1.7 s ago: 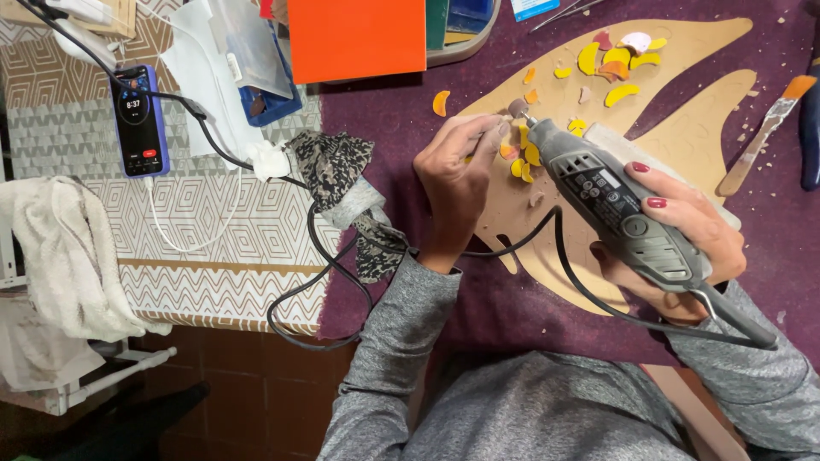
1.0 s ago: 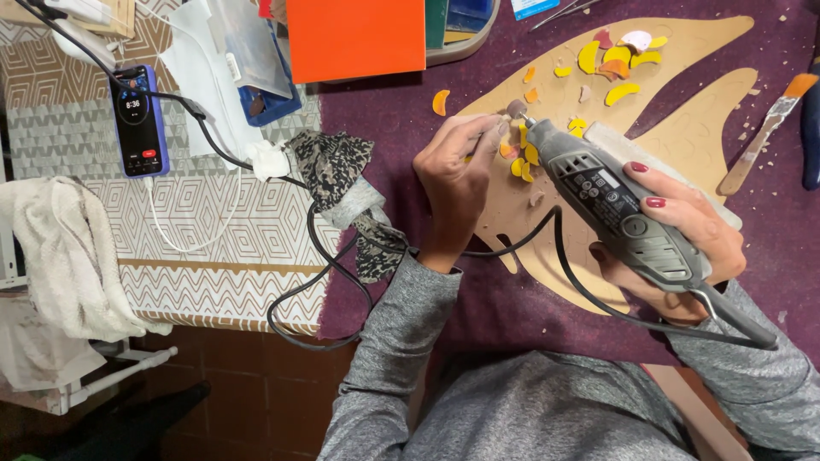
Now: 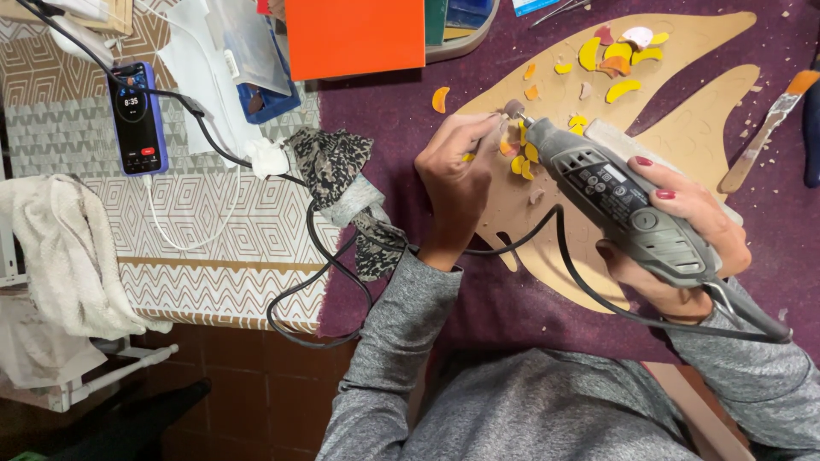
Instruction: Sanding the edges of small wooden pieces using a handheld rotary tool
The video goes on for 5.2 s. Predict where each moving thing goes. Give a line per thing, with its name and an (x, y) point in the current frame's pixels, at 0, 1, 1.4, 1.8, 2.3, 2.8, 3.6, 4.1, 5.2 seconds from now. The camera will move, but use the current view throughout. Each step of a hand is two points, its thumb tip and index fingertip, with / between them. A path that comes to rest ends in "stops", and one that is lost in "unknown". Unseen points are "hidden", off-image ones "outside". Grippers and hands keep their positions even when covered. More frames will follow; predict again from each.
gray rotary tool: (616, 200) (626, 202) (620, 201) (616, 203) (616, 203) (637, 196) (616, 202) stops
right hand: (600, 250)/(656, 198) (645, 251)/(669, 201) (599, 249)/(658, 200) (602, 246)/(656, 202) (597, 249)/(653, 201) (603, 228)/(673, 197) (596, 254)/(656, 202) (600, 243)/(663, 201) (599, 252)/(655, 199)

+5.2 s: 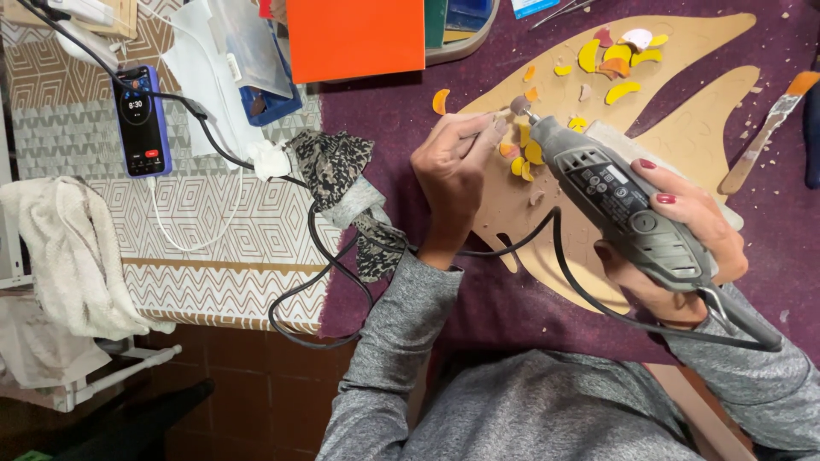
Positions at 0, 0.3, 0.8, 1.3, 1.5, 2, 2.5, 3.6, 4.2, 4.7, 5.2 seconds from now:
gray rotary tool: (619, 201) (618, 200) (614, 205) (629, 202) (617, 206) (619, 205) (662, 182) (618, 205) (628, 201) (656, 187) (632, 202)
left hand: (500, 123)/(494, 118) (503, 124)/(495, 116) (503, 124)/(501, 120) (504, 124)/(503, 120) (505, 124)/(503, 121) (504, 124)/(502, 120) (496, 126)/(491, 119) (504, 132)/(463, 126) (503, 130)/(466, 125) (506, 130)/(495, 117) (510, 125)/(508, 126)
right hand: (600, 253)/(655, 200) (597, 254)/(655, 197) (595, 257)/(650, 202) (604, 240)/(667, 203) (597, 255)/(655, 205) (599, 253)/(656, 203) (645, 234)/(721, 188) (599, 249)/(656, 204) (609, 239)/(672, 198) (641, 237)/(710, 183) (615, 240)/(680, 200)

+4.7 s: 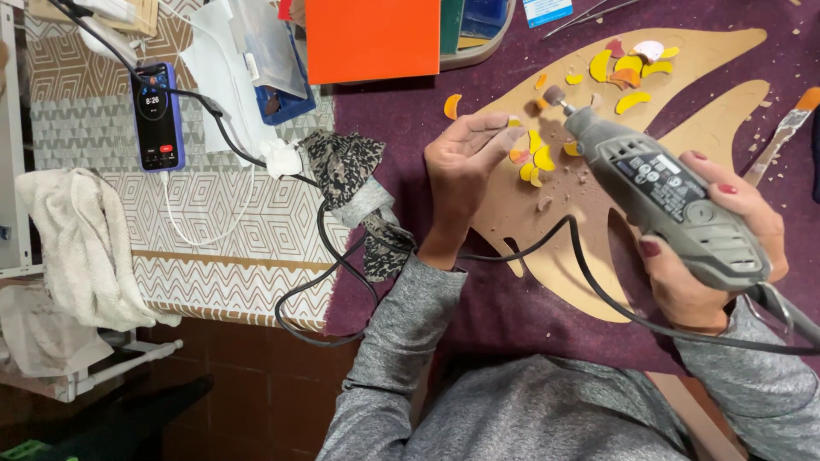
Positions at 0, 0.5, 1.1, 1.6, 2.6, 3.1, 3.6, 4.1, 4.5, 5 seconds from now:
gray rotary tool: (665, 193) (641, 208) (638, 208) (625, 207) (647, 202) (632, 208) (628, 209) (659, 196) (648, 200) (634, 208)
left hand: (517, 134)/(507, 121) (522, 129)/(520, 130) (517, 129)/(517, 130) (514, 128)/(514, 133) (518, 129)/(514, 127) (517, 134)/(472, 120) (513, 135)/(469, 120) (515, 127)/(513, 127) stops
right hand: (649, 243)/(719, 191) (623, 245)/(689, 206) (615, 248)/(683, 210) (603, 254)/(661, 206) (628, 236)/(695, 200) (612, 244)/(674, 207) (608, 256)/(668, 207) (644, 238)/(709, 193) (624, 229)/(691, 200) (613, 249)/(672, 204)

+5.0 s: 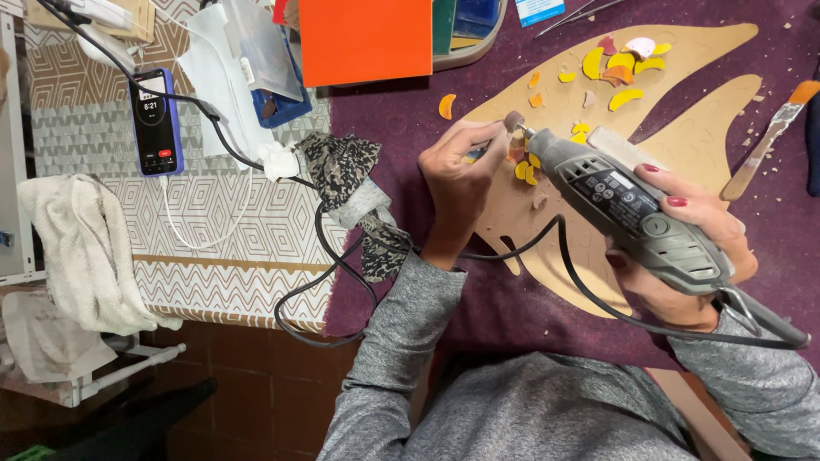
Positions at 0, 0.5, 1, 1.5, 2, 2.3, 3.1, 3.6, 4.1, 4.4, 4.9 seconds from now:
gray rotary tool: (627, 207) (647, 194) (644, 199) (669, 200) (767, 163) (761, 161) (666, 200) (648, 208) stops
small yellow crescent piece: (505, 125) (511, 117) (515, 119) (508, 119) (543, 97) (564, 85) stops
small orange piece: (534, 79) (534, 79) (534, 79) (534, 79) hidden hidden (511, 118) (517, 122) stops
left hand: (503, 128)/(508, 131) (512, 133)/(503, 126) (512, 134)/(510, 127) (503, 128)/(502, 119) (577, 77)/(574, 64) (538, 82)/(526, 94) (514, 130)/(511, 112) (515, 134)/(472, 100) (512, 136)/(474, 98) stops
right hand: (608, 249)/(664, 204) (638, 212)/(693, 197) (620, 233)/(690, 198) (653, 257)/(724, 202) (752, 213)/outside (739, 199)/outside (655, 248)/(723, 196) (636, 252)/(701, 200) (635, 255)/(700, 203) stops

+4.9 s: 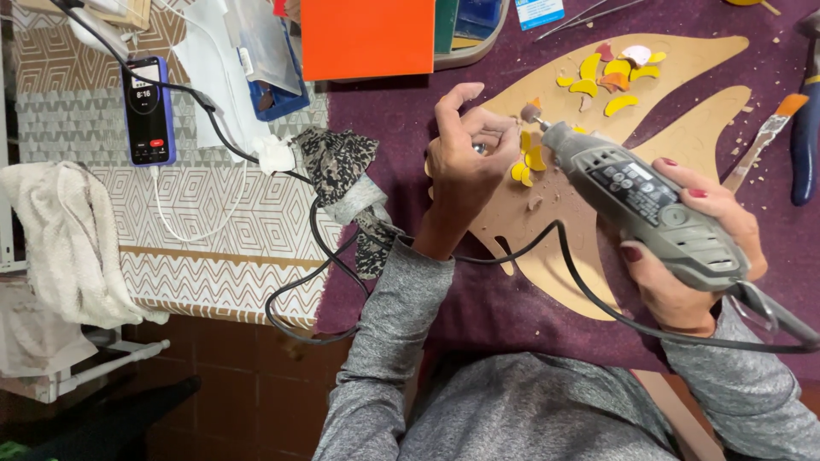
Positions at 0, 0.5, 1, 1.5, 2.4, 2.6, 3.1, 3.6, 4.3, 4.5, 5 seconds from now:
gray rotary tool: (643, 202) (662, 194) (663, 195) (645, 205) (641, 205) (648, 203) (644, 206) (661, 197) (649, 199) (656, 200) (646, 202)
left hand: (509, 132)/(481, 91) (509, 132)/(519, 110) (512, 125)/(514, 117) (510, 131)/(479, 105) (511, 129)/(478, 121) (511, 129)/(477, 121) (508, 131)/(478, 122) (508, 128)/(514, 118) (511, 129)/(512, 131) stops
right hand: (630, 248)/(691, 199) (653, 236)/(718, 187) (654, 240)/(718, 189) (637, 252)/(697, 206) (633, 252)/(692, 203) (640, 250)/(704, 200) (639, 257)/(698, 205) (656, 242)/(718, 190) (641, 245)/(703, 192) (652, 248)/(715, 197) (641, 249)/(700, 194)

